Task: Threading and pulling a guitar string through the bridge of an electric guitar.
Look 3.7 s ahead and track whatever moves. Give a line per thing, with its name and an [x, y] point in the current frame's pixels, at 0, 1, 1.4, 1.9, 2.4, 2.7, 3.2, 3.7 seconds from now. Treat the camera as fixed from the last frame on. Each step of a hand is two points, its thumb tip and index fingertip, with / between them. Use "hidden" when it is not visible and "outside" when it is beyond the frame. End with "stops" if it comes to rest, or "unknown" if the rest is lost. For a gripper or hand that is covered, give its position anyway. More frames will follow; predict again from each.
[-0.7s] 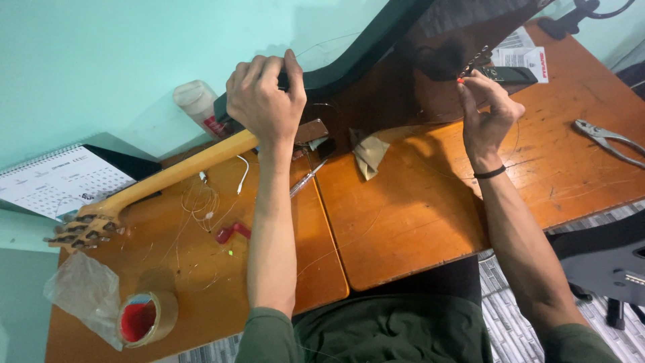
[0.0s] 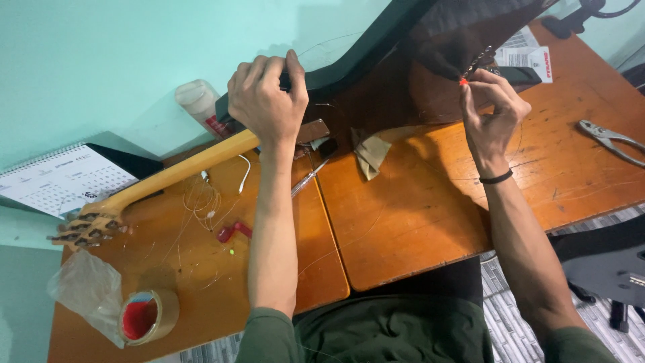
thin metal guitar string: [514, 115] [516, 114] [516, 116] [515, 118] [517, 120] [515, 118] [516, 120] [493, 100]

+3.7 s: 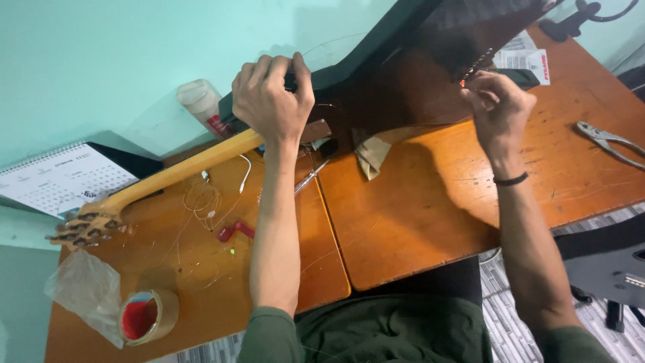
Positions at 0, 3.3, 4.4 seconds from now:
thin metal guitar string: [494, 101] [388, 174] [474, 90]
right hand: [467, 87]/[470, 89] outside [451, 98]/[466, 97]

